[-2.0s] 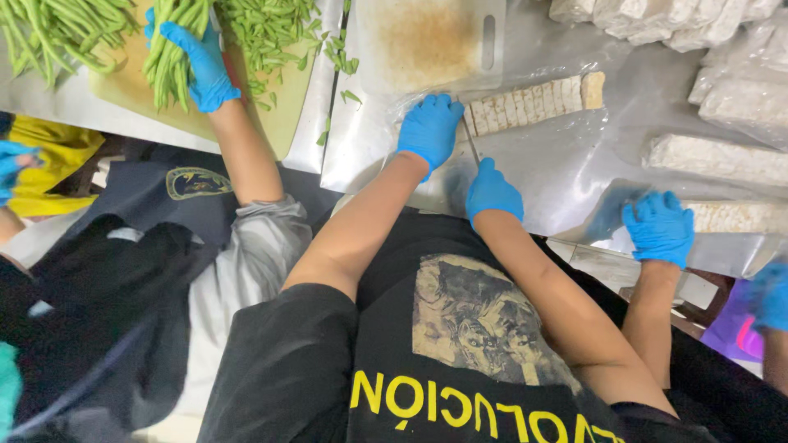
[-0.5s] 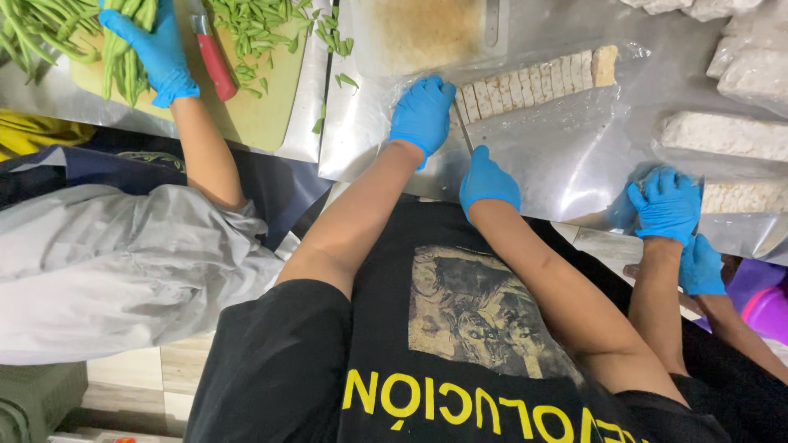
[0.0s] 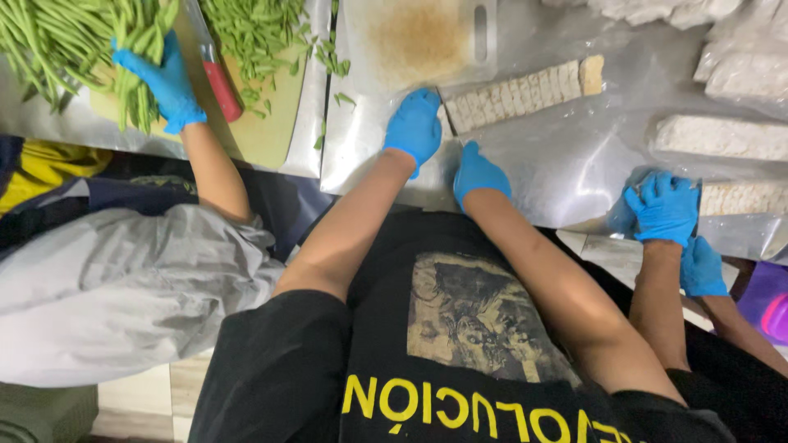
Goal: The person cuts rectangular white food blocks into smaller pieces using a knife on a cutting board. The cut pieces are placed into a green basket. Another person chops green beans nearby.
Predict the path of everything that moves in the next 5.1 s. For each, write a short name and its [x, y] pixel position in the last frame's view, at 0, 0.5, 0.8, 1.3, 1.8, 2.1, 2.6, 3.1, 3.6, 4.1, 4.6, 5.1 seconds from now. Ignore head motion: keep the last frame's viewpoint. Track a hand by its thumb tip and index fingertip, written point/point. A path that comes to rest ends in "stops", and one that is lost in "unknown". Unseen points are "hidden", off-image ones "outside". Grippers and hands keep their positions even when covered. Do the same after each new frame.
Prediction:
steel kitchen knife: [457, 139] [454, 150] [449, 150] [448, 159] [445, 155] [449, 134] [467, 136] [462, 155] [457, 151] [448, 158] [441, 154] [428, 148]
sliced white tempeh block: [517, 97] [514, 98] [511, 98] [511, 98] [511, 100] [510, 86] [520, 81] [524, 84] [519, 85] [518, 88] [514, 86] [506, 85]
left hand: [435, 120]/[436, 104] [427, 122]/[430, 111] [428, 124]/[428, 108] [423, 128]/[424, 112] [426, 130]/[422, 113] [429, 113]/[428, 99] [432, 137]/[425, 122] [441, 145]/[434, 117] [434, 148]/[424, 120] [435, 150]/[424, 118] [414, 135]/[402, 124] [407, 139]/[400, 130]
right hand: [468, 168]/[473, 149] [461, 185]/[468, 169] [452, 177]/[461, 150] [452, 189]/[462, 170] [450, 180]/[456, 161] [457, 165]/[460, 148] [470, 163]/[476, 143] [470, 179]/[474, 167] [465, 175]/[470, 162] [455, 184]/[461, 168] [452, 182]/[459, 165] [434, 170]/[437, 159]

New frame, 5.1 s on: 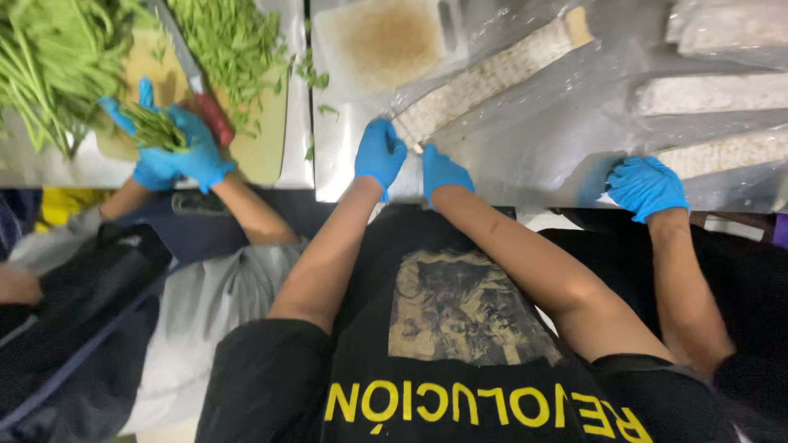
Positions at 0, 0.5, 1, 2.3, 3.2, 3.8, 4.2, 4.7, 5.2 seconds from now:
steel kitchen knife: [420, 148] [454, 177] [472, 166] stops
sliced white tempeh block: [489, 78] [478, 74] [465, 77] [477, 82] outside outside outside hidden hidden
clear plastic wrapper: [499, 100] [492, 97] [480, 99] [498, 93] outside outside outside outside [470, 162]
left hand: [399, 142]/[392, 134] [394, 133]/[373, 111] [373, 113]/[372, 125] [373, 99]/[380, 96] outside outside outside [593, 55]/outside [509, 114]/[518, 110]
right hand: [430, 169]/[432, 158] [462, 188]/[471, 177] [486, 126]/[507, 106] [616, 29]/[606, 28] outside outside outside [638, 78]/[628, 78] [496, 168]/[519, 120]

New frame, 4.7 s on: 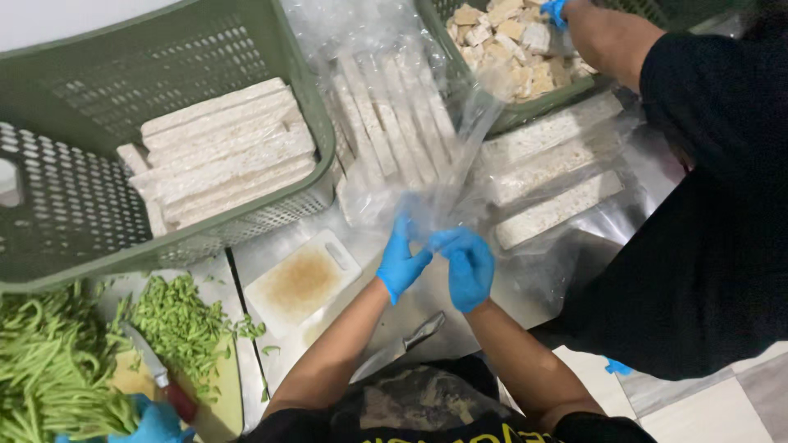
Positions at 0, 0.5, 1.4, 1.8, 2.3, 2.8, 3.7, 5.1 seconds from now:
clear plastic wrapper: [437, 185] [397, 337] [344, 20] hidden hidden hidden hidden hidden
pair of wrapped white tempeh blocks: [222, 162] [222, 162] [222, 162] [222, 162] [222, 162] [222, 162] [244, 155] [174, 269]
left hand: [432, 241]/[423, 204] [412, 289]/[420, 281] [378, 346]/[326, 329] [382, 354]/[332, 336] [377, 352]/[327, 334] [331, 321]/[320, 321] [343, 328]/[334, 329] [334, 322]/[324, 320]
right hand: [454, 252]/[448, 255] [419, 336]/[418, 293] [353, 23]/[358, 3] [381, 117]/[389, 116] [375, 175]/[385, 145] [269, 175]/[246, 140] [263, 208]/[250, 170] [223, 236]/[149, 187]

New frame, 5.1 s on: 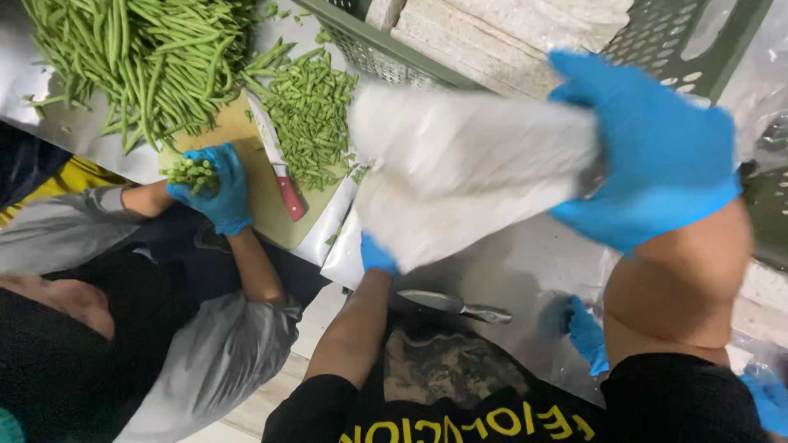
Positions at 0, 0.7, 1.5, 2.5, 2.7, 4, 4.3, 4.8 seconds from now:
pair of wrapped white tempeh blocks: hidden [520, 11] outside [604, 52] [527, 110] [437, 189] stops
left hand: [409, 230]/[401, 218] [407, 234]/[401, 222] [412, 242]/[405, 236] [414, 236]/[407, 225] [413, 236]/[406, 225] [409, 241]/[403, 233] [410, 246]/[402, 241] [406, 247]/[398, 242]
right hand: [535, 173]/[558, 62] [448, 186]/[451, 139] [499, 45]/outside [585, 44]/outside [586, 162]/[570, 77] outside [542, 7]/outside [532, 15]/outside

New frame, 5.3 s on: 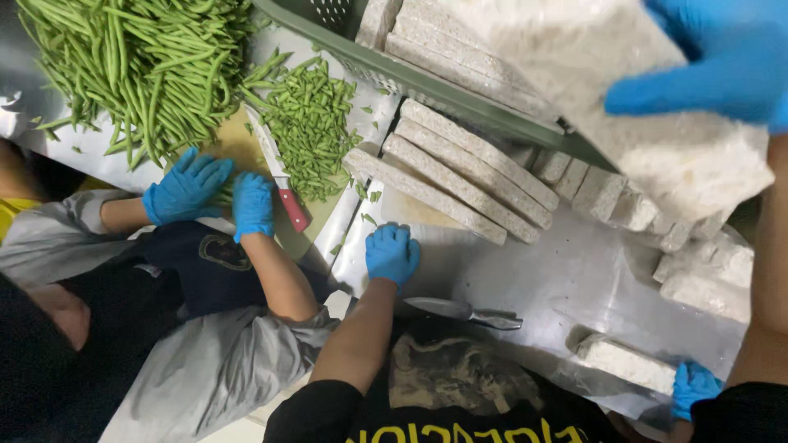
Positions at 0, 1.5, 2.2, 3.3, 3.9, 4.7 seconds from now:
steel kitchen knife: [464, 311] [464, 311] [464, 311] [464, 311] [536, 320] [534, 305]
wrapped white tempeh block: [379, 21] [379, 21] outside [438, 36] [442, 268] [429, 266]
left hand: [413, 243]/[406, 231] [511, 26]/[488, 42] outside outside [466, 269]/[515, 263] [455, 280]/[493, 258]

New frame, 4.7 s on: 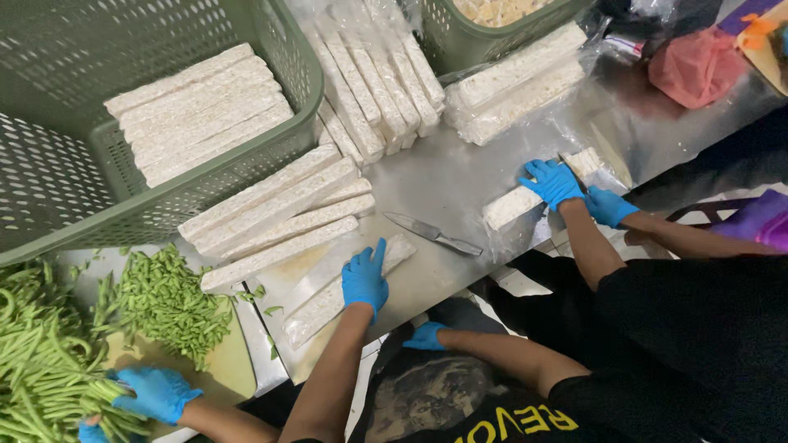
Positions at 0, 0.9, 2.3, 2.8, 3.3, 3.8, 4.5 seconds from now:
wrapped white tempeh block: [348, 289] [350, 287] [353, 281] [363, 277] [371, 273] stops
left hand: [381, 279]/[381, 239] [380, 268]/[374, 262] [383, 249]/[382, 246] [390, 251]/[388, 246] [382, 253]/[368, 248] [347, 262]/[346, 263] [337, 307]/[335, 307]
right hand: [394, 349]/[406, 350] [395, 257]/[398, 250] [393, 265]/[395, 239] [395, 258]/[400, 252] [407, 284]/[410, 271] [378, 299]/[378, 299] [349, 337]/[347, 322]

